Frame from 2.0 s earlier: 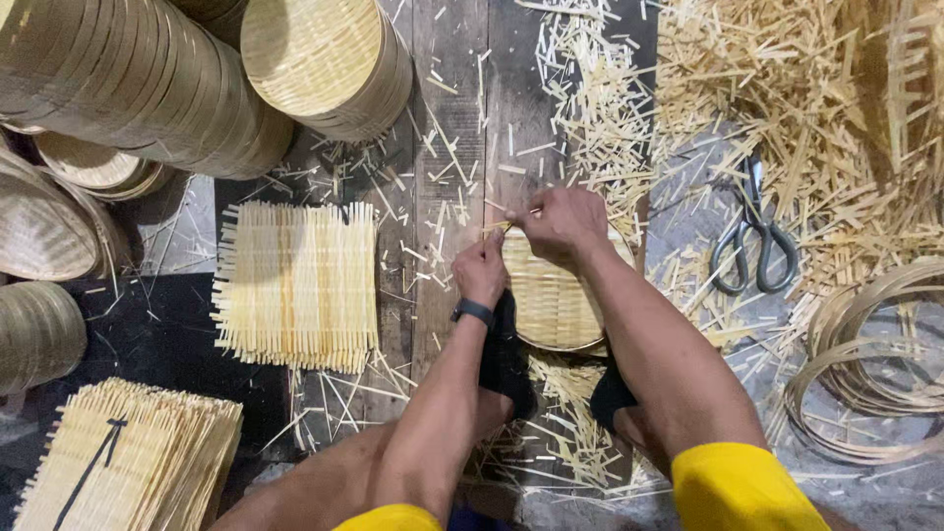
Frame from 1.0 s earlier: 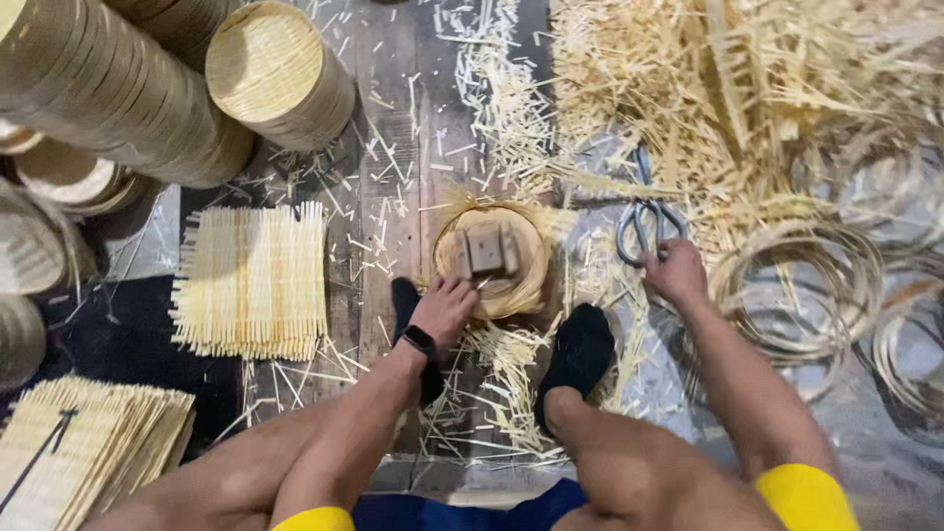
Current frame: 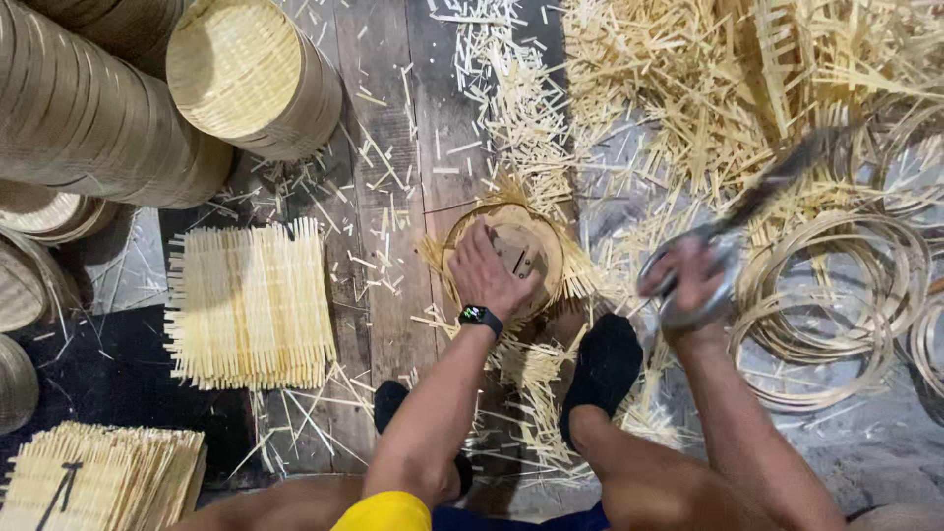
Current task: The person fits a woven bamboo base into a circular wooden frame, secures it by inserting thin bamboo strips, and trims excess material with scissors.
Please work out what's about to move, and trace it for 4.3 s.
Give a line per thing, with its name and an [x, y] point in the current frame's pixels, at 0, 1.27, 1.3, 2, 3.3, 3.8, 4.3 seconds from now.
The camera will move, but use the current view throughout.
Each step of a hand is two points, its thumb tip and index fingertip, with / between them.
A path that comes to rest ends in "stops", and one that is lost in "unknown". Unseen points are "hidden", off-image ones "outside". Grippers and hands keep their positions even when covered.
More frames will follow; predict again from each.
large metal scissors: [718, 233] [615, 293] [612, 288] [606, 242] [585, 227] [591, 231] [580, 231]
round wooden mold with block handle: [506, 257] [506, 260] [507, 259] [526, 262] [522, 267] [513, 268] [508, 271]
round woven bamboo tray: [504, 260] [504, 260] [506, 259] [526, 264] [523, 266] [514, 268] [509, 271]
left hand: [535, 274]/[479, 216] [535, 281]/[490, 224] [539, 280]/[491, 223] [542, 293]/[524, 225] [512, 305]/[546, 236] [534, 295]/[540, 247] [532, 305]/[541, 287]
right hand: [686, 240]/[668, 256] [605, 306]/[634, 291] [604, 304]/[633, 281] [626, 253]/[648, 242] [611, 239]/[628, 239] [617, 246]/[627, 232] [597, 254]/[624, 241]

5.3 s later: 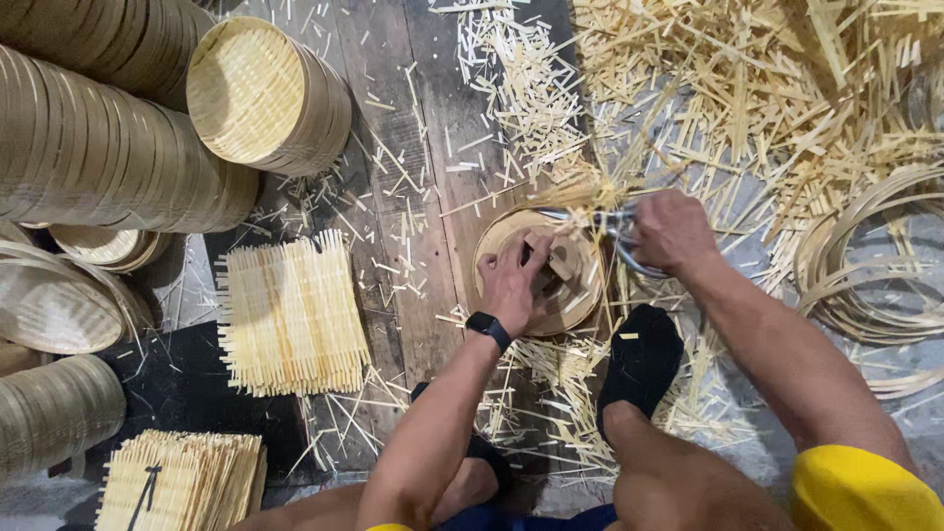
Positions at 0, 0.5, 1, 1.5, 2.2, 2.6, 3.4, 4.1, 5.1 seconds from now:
large metal scissors: [608, 221] [615, 229] [714, 193] [733, 191] stops
round wooden mold with block handle: [538, 270] [534, 275] [528, 279] [518, 278] [539, 289] [530, 291] [533, 281] [556, 287] [555, 279]
round woven bamboo tray: [538, 271] [534, 275] [533, 279] [531, 283] [546, 292] [540, 291] [539, 279] [557, 245] outside
left hand: [535, 292]/[552, 233] [521, 305]/[564, 265] [571, 310]/[593, 290] [582, 298]/[594, 282] [536, 227]/[529, 227] [485, 225]/[485, 233] [517, 326]/[519, 324] [508, 277]/[508, 253] [528, 247]/[541, 256]
right hand: [638, 231]/[657, 227] [641, 240]/[666, 220] [685, 221]/[727, 210] [601, 263]/[604, 255] [592, 268]/[600, 270] [594, 278]/[611, 279] [593, 311]/[594, 316] [547, 300]/[562, 262] [633, 292]/[594, 270]

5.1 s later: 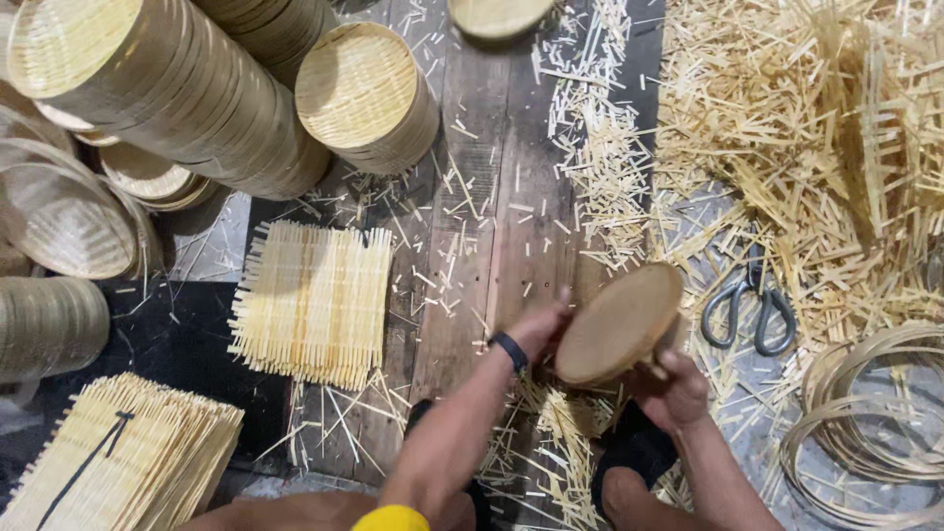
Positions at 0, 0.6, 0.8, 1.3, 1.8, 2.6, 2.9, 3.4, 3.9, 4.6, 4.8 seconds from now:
round wooden mold with block handle: [619, 324] [558, 300] [551, 299] hidden hidden hidden hidden hidden hidden hidden hidden
woven bamboo mat: [313, 302] [316, 285] [308, 288] [567, 308] [561, 305] [565, 295] stops
thin bamboo hoop: hidden hidden hidden hidden hidden [906, 475] [937, 483] [834, 492] [643, 508] [552, 369] [557, 352]
left hand: [563, 293]/[569, 305] [387, 309]/[347, 293] [345, 301]/[339, 292] [532, 368]/[557, 356] [498, 301]/[490, 290] [448, 275]/[435, 263] [447, 264]/[437, 252] [635, 305]/[636, 282] [542, 304]/[542, 376] [496, 266]/[487, 292] [483, 254]/[476, 287]
right hand: [671, 357]/[634, 329] [615, 334]/[606, 338] [618, 336]/[608, 339] [648, 314]/[629, 312] [612, 322]/[624, 310] [885, 436]/[899, 449] [875, 420]/[878, 426] outside [562, 394]/[585, 399] [635, 315]/[634, 347] [655, 300]/[624, 324]

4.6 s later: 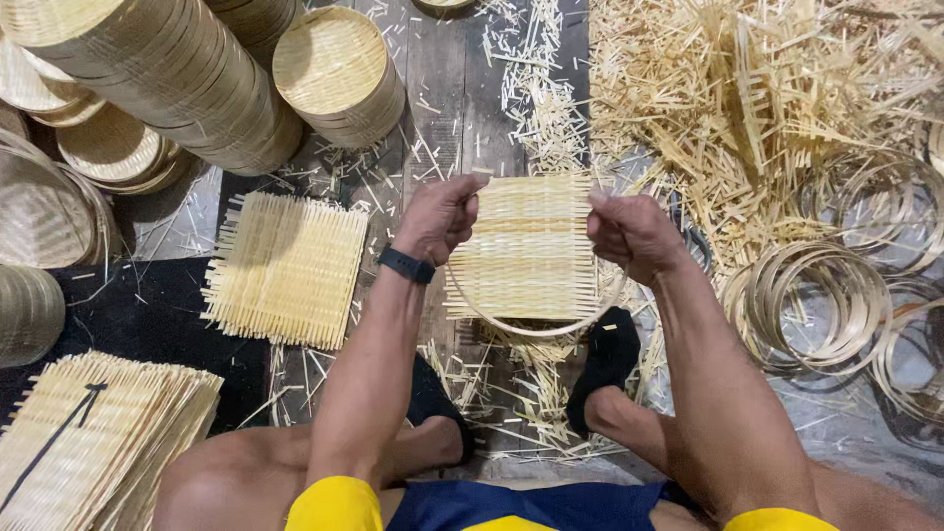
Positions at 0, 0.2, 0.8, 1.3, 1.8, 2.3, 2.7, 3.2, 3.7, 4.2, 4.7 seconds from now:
woven bamboo mat: [522, 248] [522, 248] [522, 248] [522, 248] [522, 248] [522, 248] [522, 248] [537, 248] [541, 249] [527, 268] [520, 264]
thin bamboo hoop: [534, 258] [536, 247] [534, 239] [525, 248] [527, 248] [524, 251] [526, 252] [533, 249] [537, 247] [527, 253] [522, 257]
left hand: [481, 176]/[474, 199] [467, 171]/[463, 200] [453, 193]/[476, 214] [463, 242]/[458, 234] [471, 254]/[462, 246] [469, 256]/[461, 251] [470, 254]/[463, 252] [527, 196]/[528, 192] [528, 190]/[528, 191] [527, 192]/[524, 202] [497, 196]/[494, 208]
right hand: [595, 196]/[595, 230] [607, 187]/[585, 218] [617, 201]/[599, 218] [587, 237]/[589, 228] [585, 235]/[590, 230] [582, 238]/[588, 232] [585, 238]/[592, 231] [499, 312]/[501, 261] [499, 300]/[497, 266] [544, 185]/[535, 198] [553, 192]/[550, 220]

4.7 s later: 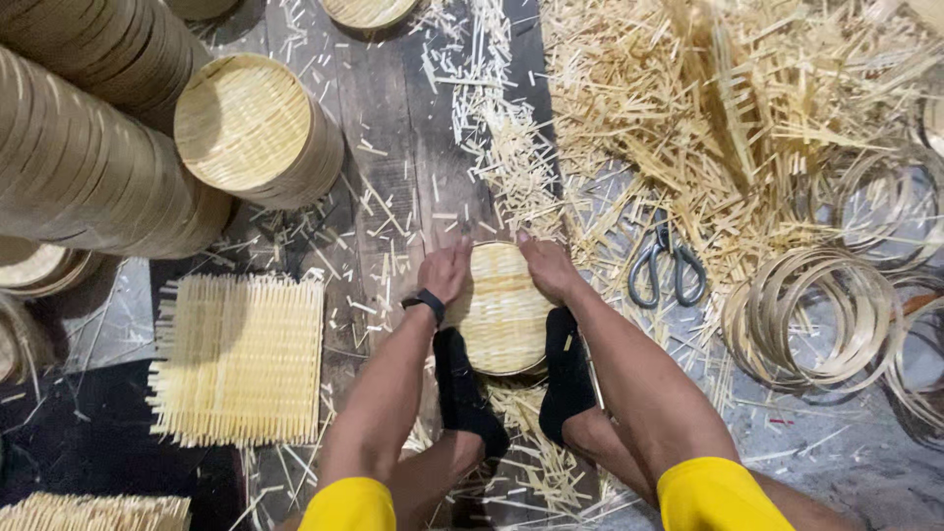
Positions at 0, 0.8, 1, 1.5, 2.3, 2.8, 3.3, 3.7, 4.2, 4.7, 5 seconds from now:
large metal scissors: [664, 257] [664, 257] [664, 257] [664, 257] [640, 343] [599, 299] [578, 293] [580, 291] [590, 299] [575, 297] [581, 301]
round wooden mold with block handle: hidden [529, 279] [495, 286] [484, 313] [509, 320] [521, 333] [523, 333] [524, 334] [510, 335] [509, 339] [509, 344]
woven bamboo mat: [500, 307] [522, 263] [491, 277] [480, 309] [506, 321] [517, 334] [519, 334] [520, 334] [506, 336] [506, 340] [505, 346]
thin bamboo hoop: [500, 307] [527, 272] [494, 287] [484, 315] [508, 322] [519, 333] [521, 333] [522, 334] [510, 335] [509, 339] [509, 344]
left hand: [463, 246]/[463, 254] [516, 307]/[506, 294] [498, 340]/[497, 333] [523, 313]/[470, 269] [543, 350]/[494, 285] [540, 361]/[522, 291] [526, 377]/[536, 298] [527, 353]/[498, 290] [535, 359]/[510, 299] [528, 374]/[529, 325] [536, 366]/[535, 320]
right hand: [523, 236]/[524, 260] [565, 372]/[596, 342] [619, 410]/[620, 396] [646, 318]/[660, 307] [630, 366]/[648, 337] [600, 320]/[629, 295] [607, 310]/[612, 291] [598, 309]/[614, 292] [604, 307]/[616, 296] [587, 313]/[602, 284] [589, 316]/[614, 296]

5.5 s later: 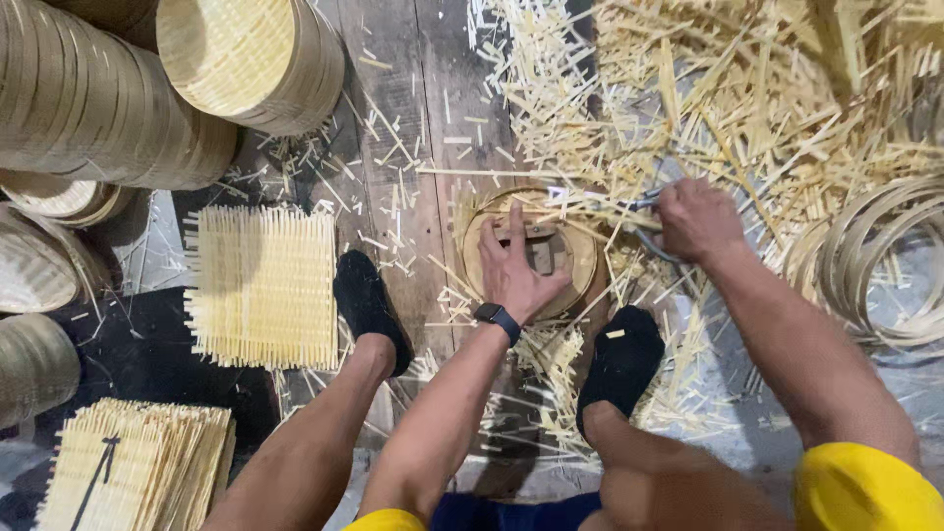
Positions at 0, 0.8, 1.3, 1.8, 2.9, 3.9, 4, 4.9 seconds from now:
large metal scissors: [627, 215] [625, 210] [601, 208] [602, 210] [604, 219] [703, 201] stops
round wooden mold with block handle: [531, 255] [526, 252] [534, 260] [531, 258] [530, 271] [550, 282] [545, 283] [538, 266]
woven bamboo mat: [531, 255] [526, 252] [534, 260] [531, 258] [530, 271] [550, 282] [545, 283] [538, 266]
thin bamboo hoop: [531, 255] [526, 252] [534, 260] [531, 258] [530, 271] [550, 282] [545, 283] [538, 266]
left hand: [567, 265]/[515, 199] [566, 267]/[537, 212] [552, 298]/[565, 246] [560, 293]/[527, 220] [522, 305]/[559, 290] [544, 216]/[537, 212] [525, 213]/[519, 204] [507, 299]/[517, 299]
right hand: [638, 227]/[671, 208] [632, 228]/[669, 205] [644, 222]/[647, 192] [628, 232]/[653, 202] [618, 234]/[651, 213] [598, 248]/[609, 253] [601, 252]/[618, 250] [586, 292]/[590, 297]

